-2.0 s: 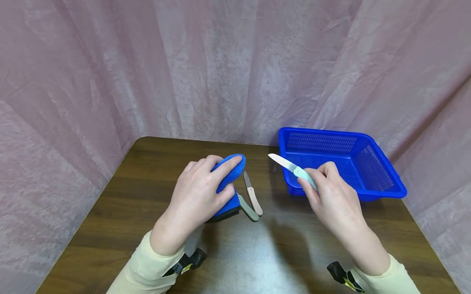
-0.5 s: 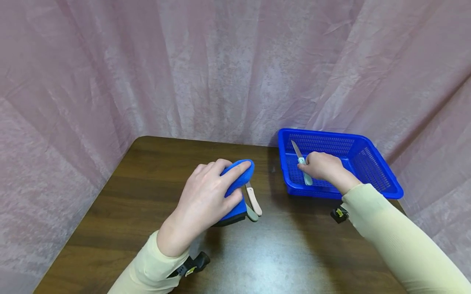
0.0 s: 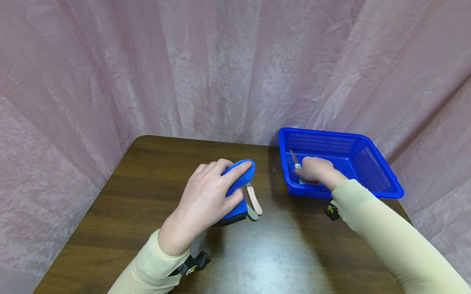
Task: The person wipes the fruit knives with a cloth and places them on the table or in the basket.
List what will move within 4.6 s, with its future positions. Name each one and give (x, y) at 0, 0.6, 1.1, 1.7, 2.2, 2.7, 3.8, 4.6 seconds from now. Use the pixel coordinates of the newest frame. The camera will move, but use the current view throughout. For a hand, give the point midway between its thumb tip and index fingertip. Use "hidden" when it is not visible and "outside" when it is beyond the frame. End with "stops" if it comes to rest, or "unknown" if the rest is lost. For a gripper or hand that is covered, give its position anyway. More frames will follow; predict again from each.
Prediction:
right hand: (298, 175) (295, 177) (297, 167) (282, 172) (263, 195) (261, 202) (253, 201) (253, 196)

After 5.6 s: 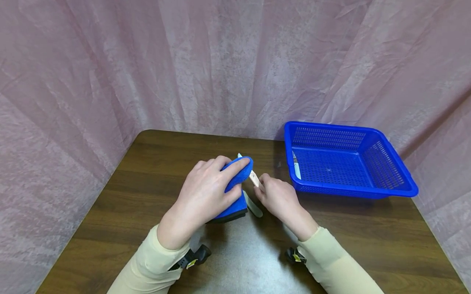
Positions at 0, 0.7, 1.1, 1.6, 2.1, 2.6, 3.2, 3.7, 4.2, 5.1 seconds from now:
blue handled scrub pad: (232, 189) (230, 188) (227, 186) (224, 183) (227, 186) (229, 188) (232, 192) (231, 192) (228, 189) (224, 185)
left hand: (240, 170) (238, 169) (235, 166) (232, 164) (237, 168) (240, 171) (243, 176) (242, 175) (238, 171) (233, 167)

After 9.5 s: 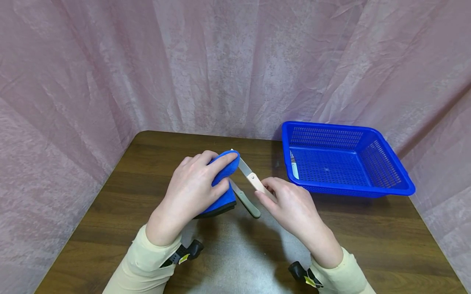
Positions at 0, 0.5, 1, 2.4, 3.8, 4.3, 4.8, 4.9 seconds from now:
blue handled scrub pad: (219, 185) (219, 185) (217, 183) (214, 180) (213, 177) (218, 180) stops
left hand: (227, 165) (227, 165) (225, 163) (221, 160) (218, 157) (223, 160) (225, 161) (226, 162)
right hand: (256, 192) (256, 192) (256, 192) (259, 192) (258, 187) (263, 182) stops

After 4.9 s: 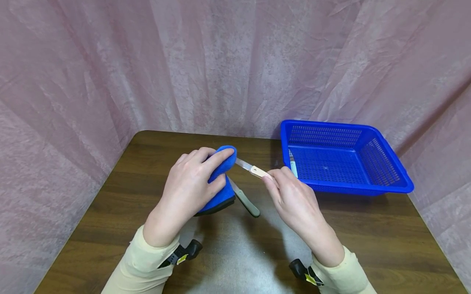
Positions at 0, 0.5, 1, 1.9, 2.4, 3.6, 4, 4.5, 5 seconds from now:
blue handled scrub pad: (218, 180) (227, 189) (224, 190) (217, 184) (218, 184) (217, 184) (213, 181) stops
pale pink handled fruit knife: (255, 171) (255, 172) (254, 172) (253, 172) (252, 173) (252, 173) (253, 172) (257, 171) (274, 167)
left hand: (224, 161) (236, 171) (234, 172) (224, 165) (225, 165) (225, 164) (220, 160) stops
right hand: (262, 179) (261, 179) (261, 178) (260, 179) (259, 180) (259, 180) (260, 179) (265, 178) (282, 174)

